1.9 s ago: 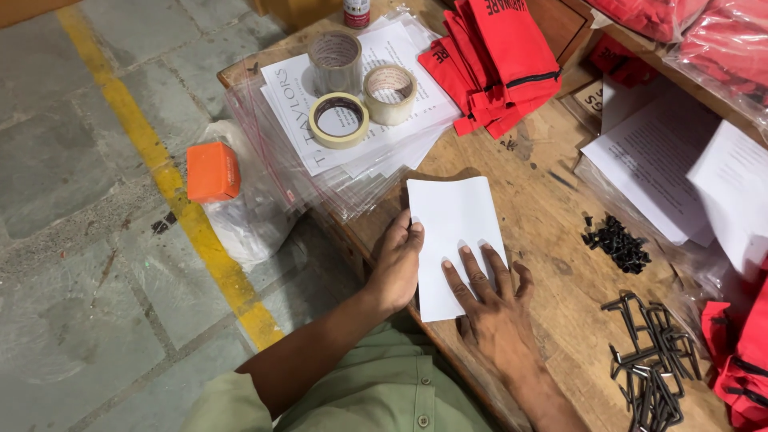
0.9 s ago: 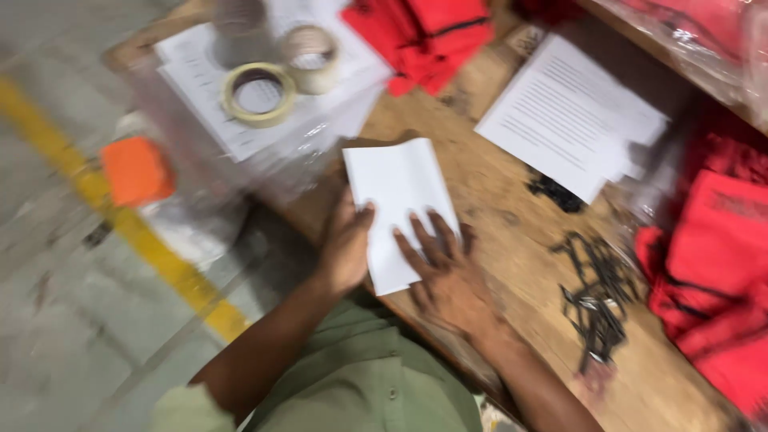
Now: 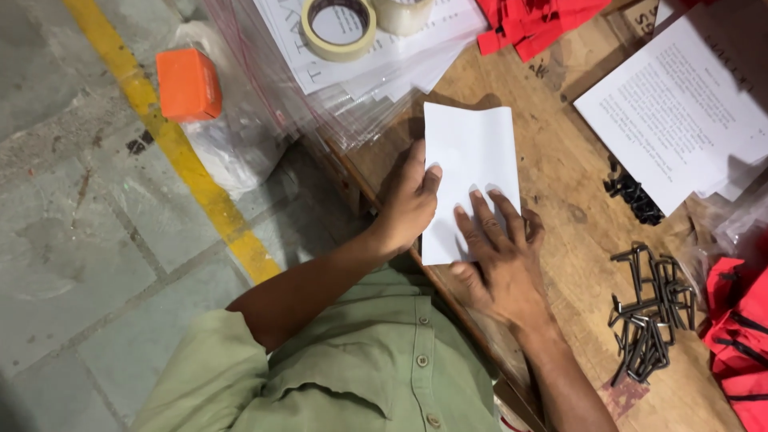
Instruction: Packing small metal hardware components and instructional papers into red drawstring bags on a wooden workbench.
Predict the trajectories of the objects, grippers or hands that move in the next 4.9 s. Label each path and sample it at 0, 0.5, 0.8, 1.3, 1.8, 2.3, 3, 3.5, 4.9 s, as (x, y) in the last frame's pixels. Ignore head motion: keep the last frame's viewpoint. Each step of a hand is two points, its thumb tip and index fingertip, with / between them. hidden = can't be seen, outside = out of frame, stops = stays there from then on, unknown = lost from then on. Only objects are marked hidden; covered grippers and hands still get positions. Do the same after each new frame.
folded white paper sheet: (469, 182) (463, 180) (449, 184) (452, 191) (460, 191) (489, 191) (475, 177) stops
left hand: (439, 167)/(444, 148) (434, 189)/(454, 126) (420, 191)/(441, 164) (424, 189)/(449, 162) (420, 194)/(447, 166) (476, 213)/(513, 178) (461, 246)/(462, 229) (444, 232)/(454, 217) (462, 231)/(512, 212)
right hand: (443, 268)/(458, 212) (479, 216)/(495, 176) (473, 192)/(486, 153) (477, 163)/(485, 114) (525, 266)/(533, 242) (533, 201)/(594, 174) (500, 229)/(505, 180) (484, 232)/(474, 193) (515, 255)/(518, 226)

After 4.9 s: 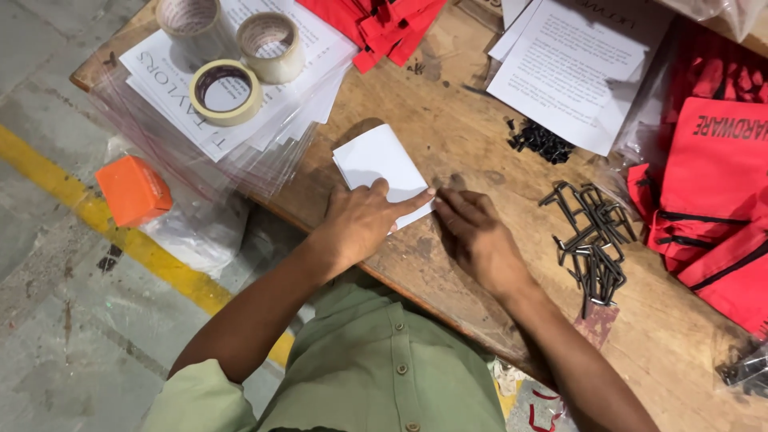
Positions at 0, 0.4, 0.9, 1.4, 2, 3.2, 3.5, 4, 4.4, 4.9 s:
folded white paper sheet: (384, 174) (395, 191) (383, 189) (388, 190) (388, 170) (487, 178) (454, 205) (426, 226) (423, 228) (423, 238)
red HARDWARE pouch: (718, 170) (718, 170) (718, 170) (718, 170) (717, 151) (346, 163) (352, 160) (353, 162) (353, 168) (389, 160)
left hand: (394, 225)/(431, 192) (377, 165)/(394, 136) (371, 161)/(368, 123) (368, 160)/(358, 134) (352, 142)/(345, 142) (410, 195)/(394, 151) (393, 190)/(390, 185) (401, 183)/(397, 178) (401, 184)/(398, 176) (418, 198)/(420, 188)
right hand: (444, 230)/(435, 203) (444, 228)/(441, 205) (388, 150)/(388, 124) (377, 148)/(388, 127) (650, 140)/(706, 141) (496, 199)/(542, 141) (468, 228)/(494, 173) (447, 225)/(447, 193) (443, 226)/(444, 193) (441, 220)/(457, 179)

